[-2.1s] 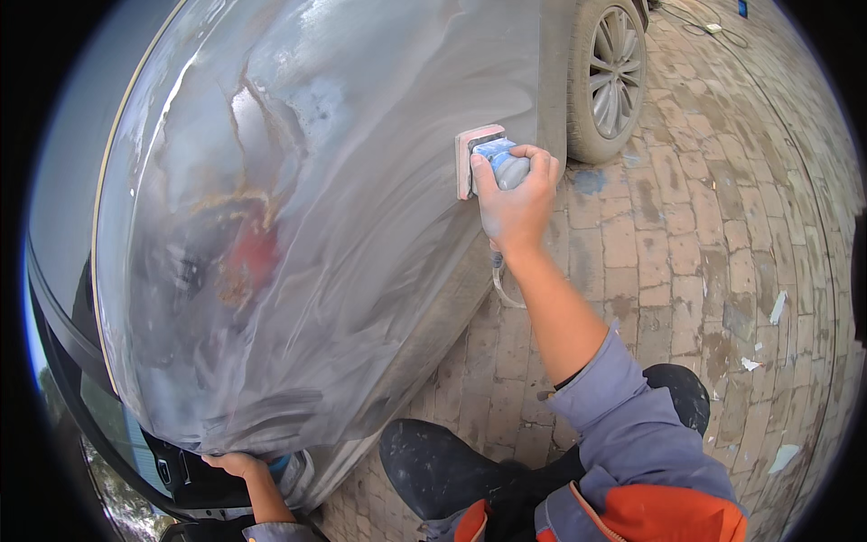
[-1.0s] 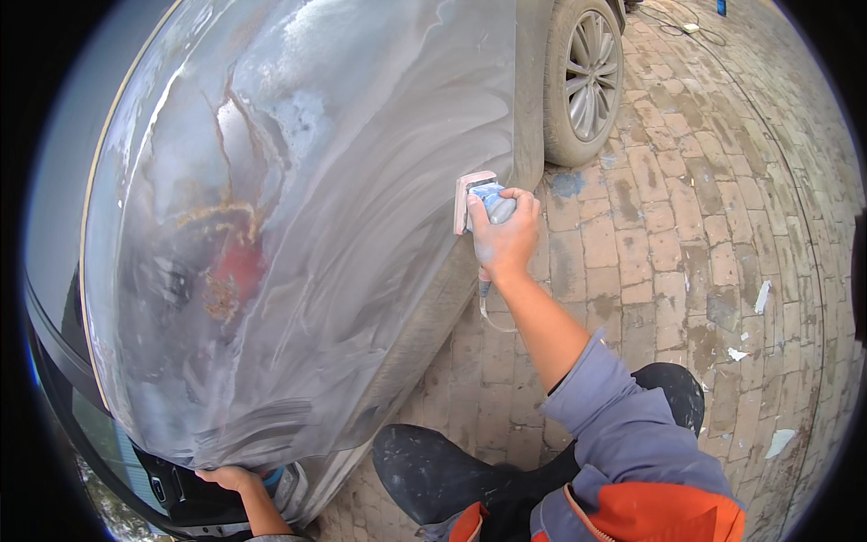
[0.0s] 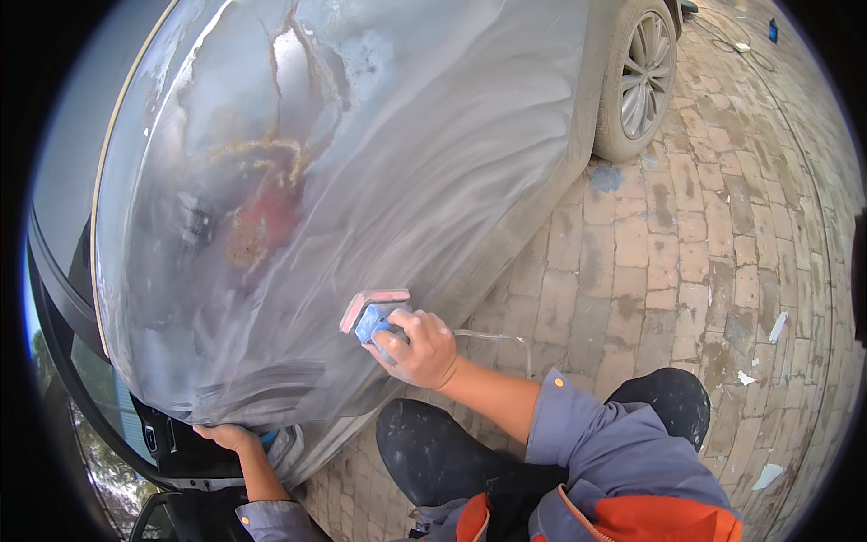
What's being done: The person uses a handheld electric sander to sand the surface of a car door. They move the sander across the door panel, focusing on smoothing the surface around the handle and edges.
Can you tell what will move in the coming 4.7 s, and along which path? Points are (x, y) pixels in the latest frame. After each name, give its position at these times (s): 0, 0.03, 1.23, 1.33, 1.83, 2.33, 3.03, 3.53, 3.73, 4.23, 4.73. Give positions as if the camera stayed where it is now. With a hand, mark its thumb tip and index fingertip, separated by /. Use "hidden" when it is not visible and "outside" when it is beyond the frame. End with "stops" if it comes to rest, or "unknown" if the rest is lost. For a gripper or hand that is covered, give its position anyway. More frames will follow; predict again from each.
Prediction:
blue and gray handheld sander: (377, 317) (378, 320) (491, 253) (481, 266) (471, 246) (457, 260) (484, 222) (544, 190) (551, 202) stops
right hand: (374, 339)/(381, 328) (377, 338)/(384, 327) (482, 254)/(511, 254) (472, 265)/(503, 262) (458, 253)/(491, 252) (439, 268)/(476, 264) (471, 224)/(506, 222) (546, 181)/(567, 192) (559, 183)/(568, 196) stops

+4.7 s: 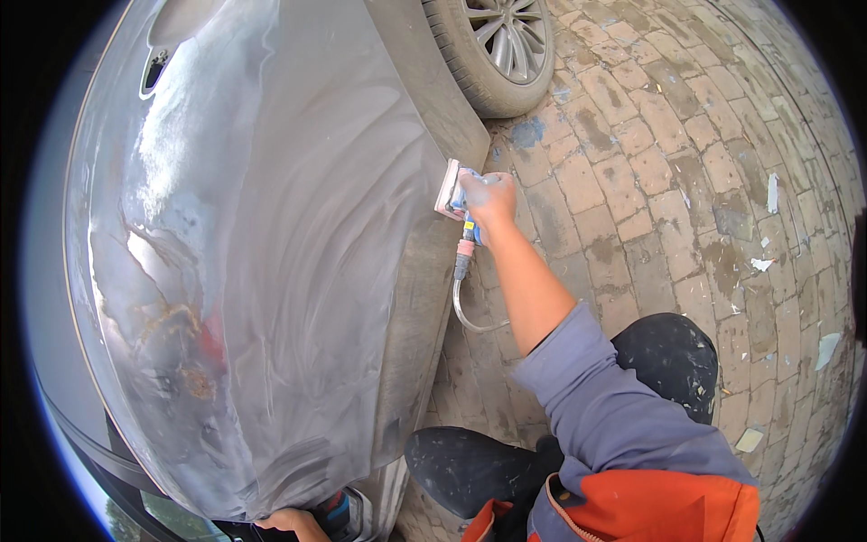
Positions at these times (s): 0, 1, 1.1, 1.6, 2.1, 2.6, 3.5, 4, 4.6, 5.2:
blue and gray handheld sander: (459, 191) (421, 270) (420, 277) (447, 250) (451, 247) (453, 224) (460, 192) (461, 268) (460, 279) (459, 190)
left hand: (251, 517)/(270, 506) (253, 518)/(264, 503) (253, 518)/(264, 502) (256, 496)/(240, 511) (291, 299)/(225, 276) (222, 289)/(163, 253) unknown
right hand: (456, 168)/(478, 175) (412, 272)/(442, 259) (413, 279)/(443, 264) (442, 241)/(469, 238) (446, 238)/(474, 236) (449, 212)/(475, 216) (457, 182)/(486, 184) (460, 252)/(475, 258) (458, 262)/(472, 266) (459, 174)/(481, 179)

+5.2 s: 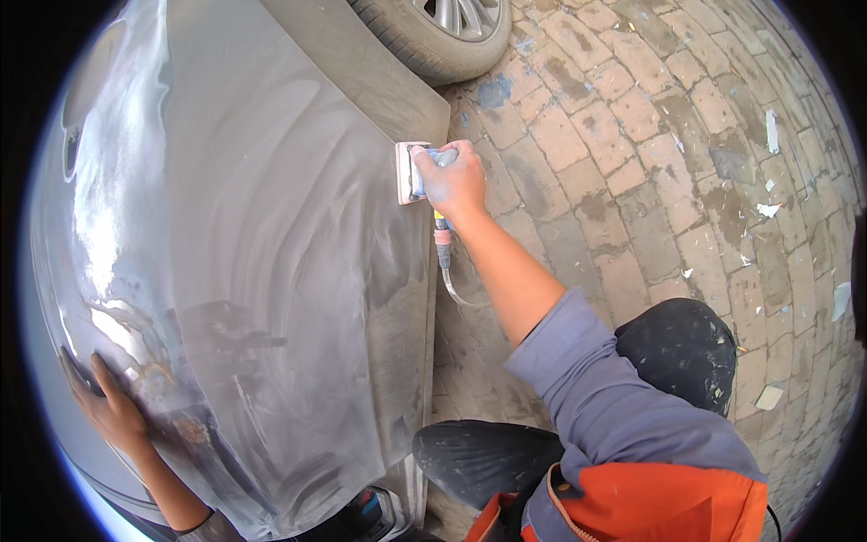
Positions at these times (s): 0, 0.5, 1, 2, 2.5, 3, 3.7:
blue and gray handheld sander: (421, 171) (432, 177) (391, 205) (425, 205) (436, 277) (449, 287) (446, 253)
right hand: (416, 154)/(445, 154) (425, 155)/(453, 162) (379, 203)/(414, 193) (420, 196)/(450, 191) (434, 272)/(454, 267) (449, 273)/(466, 273) (447, 243)/(464, 242)

